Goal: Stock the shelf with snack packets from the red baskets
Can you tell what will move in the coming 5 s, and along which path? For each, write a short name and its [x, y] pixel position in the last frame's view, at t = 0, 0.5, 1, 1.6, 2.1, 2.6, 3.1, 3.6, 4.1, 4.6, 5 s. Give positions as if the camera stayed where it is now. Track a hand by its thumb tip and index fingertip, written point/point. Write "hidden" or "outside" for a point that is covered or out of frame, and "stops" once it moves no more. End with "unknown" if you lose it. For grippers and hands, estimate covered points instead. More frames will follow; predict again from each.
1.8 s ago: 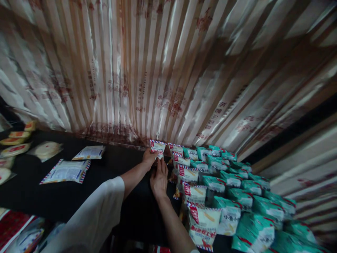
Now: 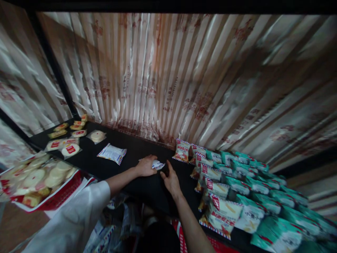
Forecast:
white snack packet with striped edges: [156, 165] [156, 174] [165, 169] [183, 158] [187, 157] [185, 156] stops
white snack packet with striped edges: [112, 153] [112, 153] [112, 153] [112, 153] [112, 153] [112, 153] [117, 154] [147, 176] [156, 182] [175, 176] [187, 166]
left hand: [155, 171]/[159, 159] [154, 163]/[159, 164] [165, 161]/[164, 160] [183, 155]/[181, 153] [184, 155]/[183, 152] [178, 154]/[177, 151] [121, 150]/[118, 146] [146, 172]/[142, 165] [152, 163]/[160, 178] [178, 172]/[176, 171] [186, 166]/[184, 163]
right hand: [163, 172]/[167, 161] [162, 178]/[161, 171] [169, 172]/[170, 171] [182, 168]/[192, 163] [180, 171]/[189, 163] [179, 170]/[188, 164] [175, 170]/[182, 162] [150, 180]/[153, 167] [160, 188]/[161, 181] [180, 182]/[182, 176] [185, 182]/[193, 174]

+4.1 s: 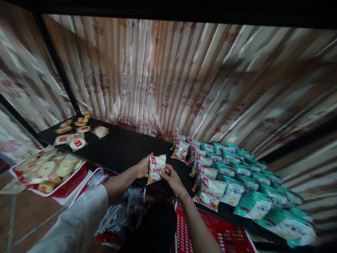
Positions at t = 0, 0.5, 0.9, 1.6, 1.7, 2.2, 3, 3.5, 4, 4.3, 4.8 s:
white snack packet with striped edges: [156, 169] [173, 164] [184, 156] stops
white snack packet with striped edges: hidden hidden hidden hidden hidden hidden [128, 199] [139, 193] [138, 182] [139, 178] [174, 170]
left hand: [153, 152]/[160, 165] [175, 159]/[173, 160] [183, 155]/[181, 153] [182, 156]/[179, 152] [182, 156]/[178, 151] [171, 161]/[170, 155] [120, 203]/[127, 197] [130, 202]/[132, 195] [130, 184]/[130, 180] [136, 178]/[135, 171] [172, 169]/[170, 159]
right hand: [161, 171]/[161, 167] [177, 168]/[179, 163] [181, 169]/[188, 162] [181, 170]/[186, 163] [181, 170]/[187, 162] [179, 170]/[183, 161] [137, 206]/[130, 194] [144, 186]/[142, 183] [149, 183]/[145, 183] [154, 185]/[159, 176] [176, 176]/[182, 169]

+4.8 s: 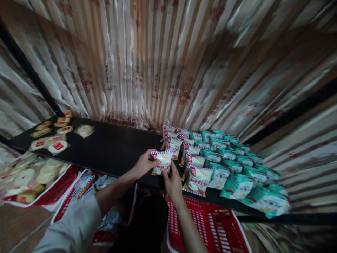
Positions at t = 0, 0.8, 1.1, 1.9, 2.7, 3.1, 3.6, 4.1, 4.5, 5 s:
white snack packet with striped edges: [162, 162] [175, 155] [175, 156] [174, 152] stops
white snack packet with striped edges: hidden hidden hidden hidden [115, 189] [135, 179] [164, 170] [176, 167] stops
left hand: [159, 161]/[157, 152] [172, 155]/[168, 147] [172, 157]/[170, 151] [109, 191]/[114, 183] [111, 183]/[117, 180] [130, 174]/[131, 164] [159, 169]/[159, 165] [171, 166]/[170, 160] [171, 169]/[171, 163] [162, 171]/[162, 164]
right hand: [163, 168]/[170, 160] [170, 174]/[173, 165] [170, 175]/[174, 165] [128, 188]/[124, 182] [120, 196]/[121, 181] [139, 184]/[139, 176] [168, 178]/[172, 170] [173, 185]/[179, 175] [173, 185]/[178, 176] [168, 184]/[177, 174]

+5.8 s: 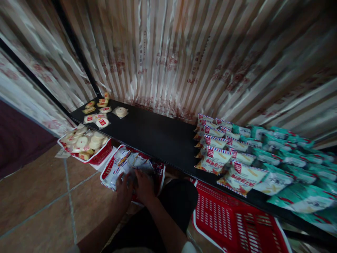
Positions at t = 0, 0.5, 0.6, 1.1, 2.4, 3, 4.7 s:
white snack packet with striped edges: hidden [142, 171] [145, 172] [166, 173] [205, 172] [180, 143] [191, 120]
left hand: [129, 180]/[130, 174] [134, 173]/[139, 166] [137, 174]/[144, 164] [162, 173]/[165, 166] [206, 179]/[199, 161] [182, 144]/[179, 140] [188, 120]/[186, 119]
right hand: [136, 183]/[134, 170] [150, 170]/[147, 170] [153, 170]/[151, 172] [183, 174]/[180, 179] [212, 182]/[212, 174] [190, 152]/[196, 144] [185, 135]/[187, 128]

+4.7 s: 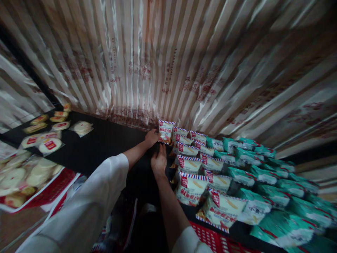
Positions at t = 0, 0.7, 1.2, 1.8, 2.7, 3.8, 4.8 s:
white snack packet with striped edges: hidden hidden [104, 215] [115, 180] [161, 137] [165, 136] [162, 140]
left hand: [161, 135]/[159, 132] [87, 238]/[95, 229] [94, 230]/[97, 209] [109, 198]/[110, 189] [157, 147]/[155, 139] [164, 141]/[158, 135] [134, 183]/[140, 176]
right hand: [157, 153]/[160, 144] [100, 240]/[105, 207] [110, 218]/[101, 201] [116, 195]/[122, 176] [160, 153]/[164, 144] [164, 156]/[167, 147] [145, 202]/[150, 184]

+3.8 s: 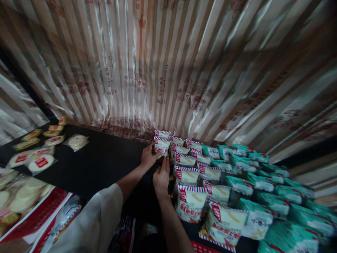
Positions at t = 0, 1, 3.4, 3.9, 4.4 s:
left hand: [160, 151]/[154, 145] [130, 200]/[137, 191] outside/[58, 244] outside/[70, 250] [74, 224]/[78, 229]
right hand: [161, 168]/[164, 158] [142, 221]/[147, 200] unknown

